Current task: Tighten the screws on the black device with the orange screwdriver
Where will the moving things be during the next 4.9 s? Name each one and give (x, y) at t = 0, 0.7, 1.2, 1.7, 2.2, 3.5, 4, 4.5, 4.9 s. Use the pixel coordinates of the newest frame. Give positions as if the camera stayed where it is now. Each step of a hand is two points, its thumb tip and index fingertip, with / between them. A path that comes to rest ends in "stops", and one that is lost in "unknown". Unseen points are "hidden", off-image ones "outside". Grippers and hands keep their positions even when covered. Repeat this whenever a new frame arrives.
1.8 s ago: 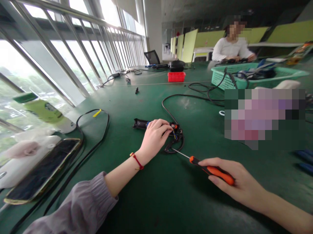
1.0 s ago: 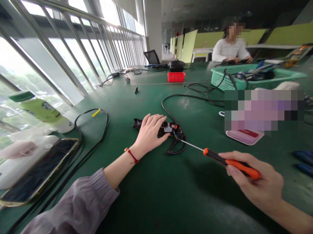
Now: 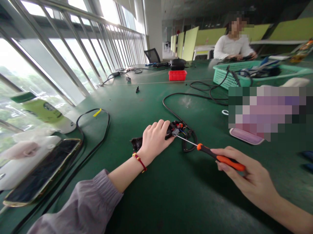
orange and black screwdriver: (212, 154) (213, 155) (216, 154) (216, 154) (216, 157) (217, 155) (215, 157) (216, 159) (214, 160)
right hand: (219, 164)/(212, 153) (222, 163)/(213, 152) (227, 166)/(231, 151) (226, 167)/(228, 154) (230, 170)/(228, 155) (230, 168)/(228, 153) (226, 170)/(224, 157) (231, 167)/(224, 157) (226, 171)/(224, 158)

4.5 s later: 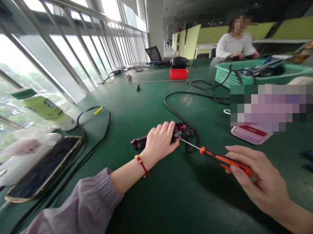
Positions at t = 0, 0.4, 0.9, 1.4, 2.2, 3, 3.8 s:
orange and black screwdriver: (217, 158) (216, 159) (209, 154) (205, 146) (205, 148) (205, 150) (204, 152)
black and blue corded device: (159, 137) (159, 137) (157, 133) (157, 130) stops
left hand: (176, 137)/(173, 124) (176, 137)/(173, 124) (168, 133)/(170, 121) (160, 135)/(156, 127) stops
right hand: (232, 166)/(226, 156) (228, 170)/(225, 157) (220, 163)/(218, 150) (210, 152)/(211, 141) (211, 153)/(212, 142) (211, 155)/(210, 146) (208, 158)/(205, 149)

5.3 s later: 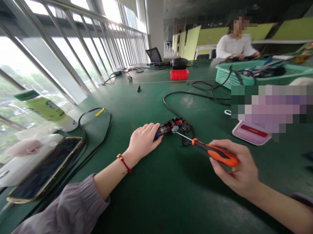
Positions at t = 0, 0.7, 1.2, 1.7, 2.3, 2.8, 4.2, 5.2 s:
right hand: (211, 159)/(213, 144) (208, 157)/(214, 159) (209, 155)/(213, 153) (210, 154)/(210, 142) (211, 154)/(212, 144) (219, 154)/(213, 142) (215, 155)/(217, 146) (212, 157)/(214, 145)

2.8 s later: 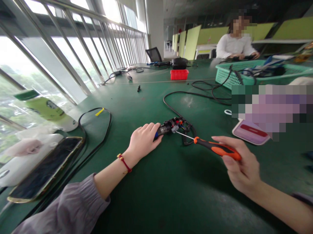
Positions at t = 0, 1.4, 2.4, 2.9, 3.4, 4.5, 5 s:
right hand: (219, 154)/(213, 142) (215, 154)/(218, 145) (212, 156)/(214, 145) stops

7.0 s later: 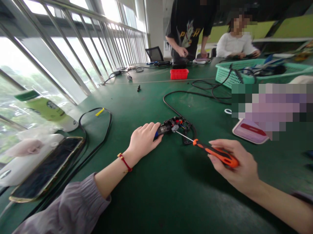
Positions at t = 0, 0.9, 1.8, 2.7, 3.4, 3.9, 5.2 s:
orange and black screwdriver: (208, 150) (207, 151) (214, 143) (217, 145) (213, 141) (212, 145) (210, 147)
right hand: (210, 154)/(211, 144) (210, 155)/(204, 150) (214, 148)/(217, 138) (229, 146)/(218, 140) (220, 145)/(220, 135) (216, 147)/(216, 138) (212, 153)/(214, 142)

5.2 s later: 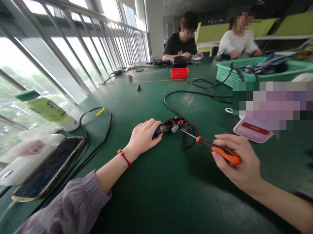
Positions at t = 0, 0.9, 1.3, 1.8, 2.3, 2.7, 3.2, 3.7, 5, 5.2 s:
orange and black screwdriver: (211, 146) (212, 142) (212, 142) (213, 139) (213, 139) (213, 140) (212, 145) (214, 139) stops
right hand: (213, 152)/(215, 141) (215, 148)/(218, 136) (214, 148)/(217, 136) (216, 146)/(223, 132) (215, 146)/(219, 134) (214, 146)/(218, 136) (213, 148)/(213, 141) (216, 145)/(221, 134) (219, 145)/(219, 133) (217, 147)/(222, 133)

